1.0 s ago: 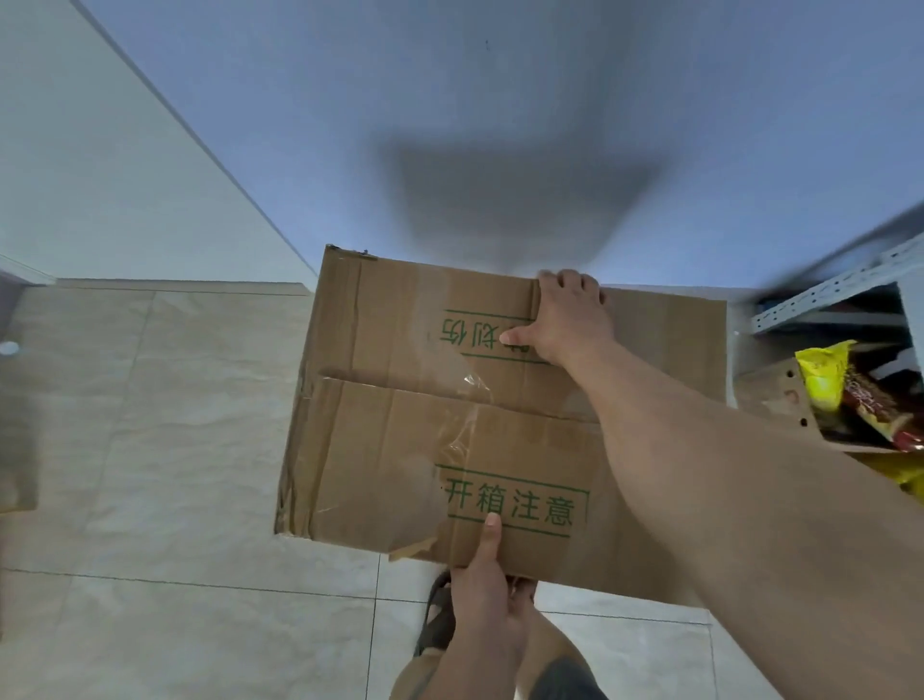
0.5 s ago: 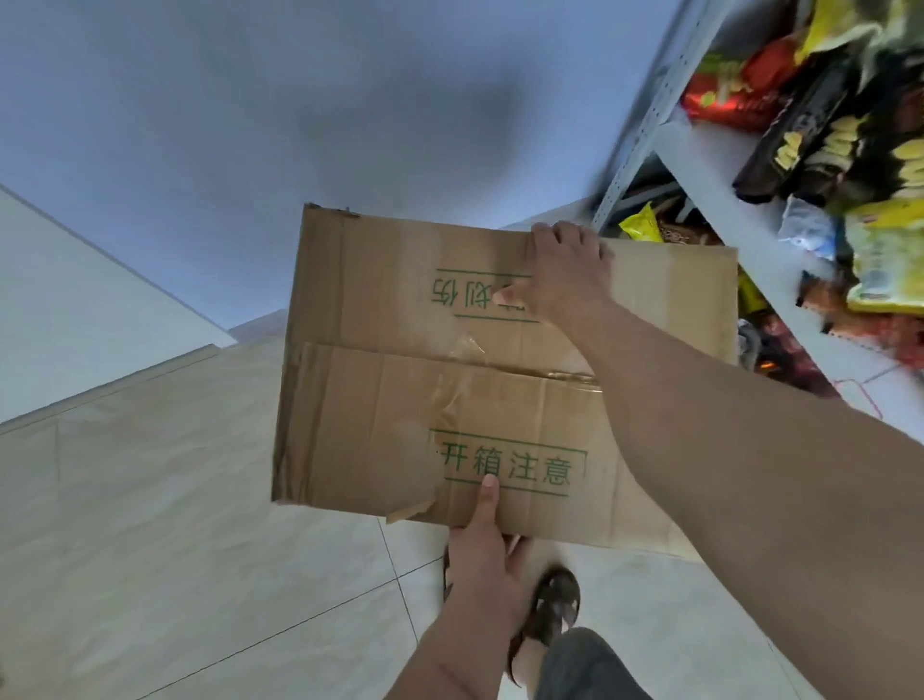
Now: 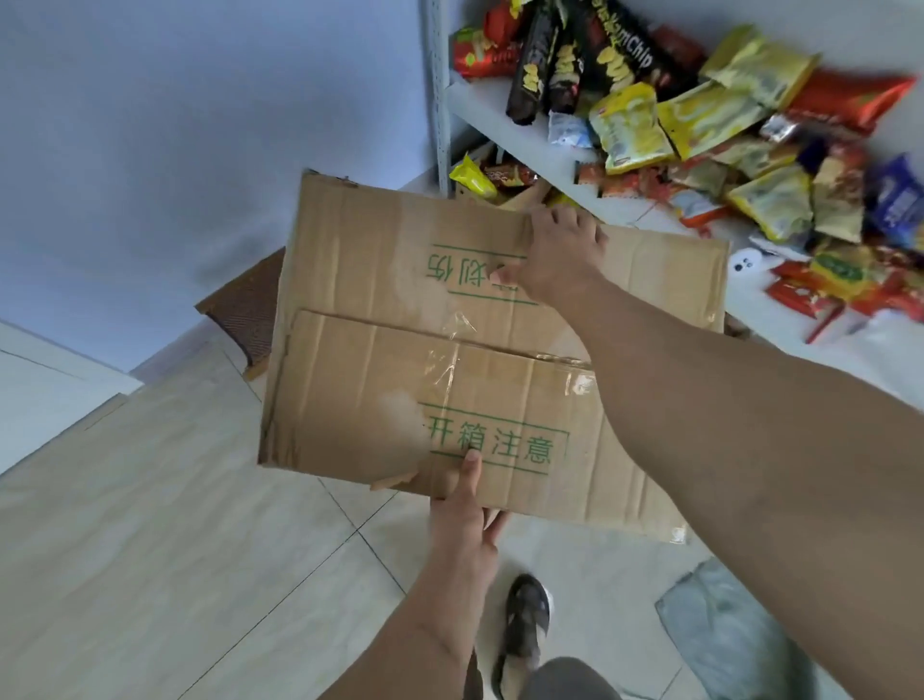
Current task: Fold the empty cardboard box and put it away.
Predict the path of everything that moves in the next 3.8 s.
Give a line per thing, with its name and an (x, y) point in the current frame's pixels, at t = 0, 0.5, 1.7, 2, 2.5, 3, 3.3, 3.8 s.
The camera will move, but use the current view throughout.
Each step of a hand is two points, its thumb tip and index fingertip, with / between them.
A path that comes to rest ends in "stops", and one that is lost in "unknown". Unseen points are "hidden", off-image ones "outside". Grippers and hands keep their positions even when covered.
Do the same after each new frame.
brown cardboard box with green lettering: (491, 354) (728, 521) outside outside outside outside outside outside
left hand: (487, 451)/(477, 462) (665, 624)/(629, 611) outside outside outside outside outside outside
right hand: (487, 275)/(534, 211) (770, 434)/(857, 390) outside outside outside outside outside outside

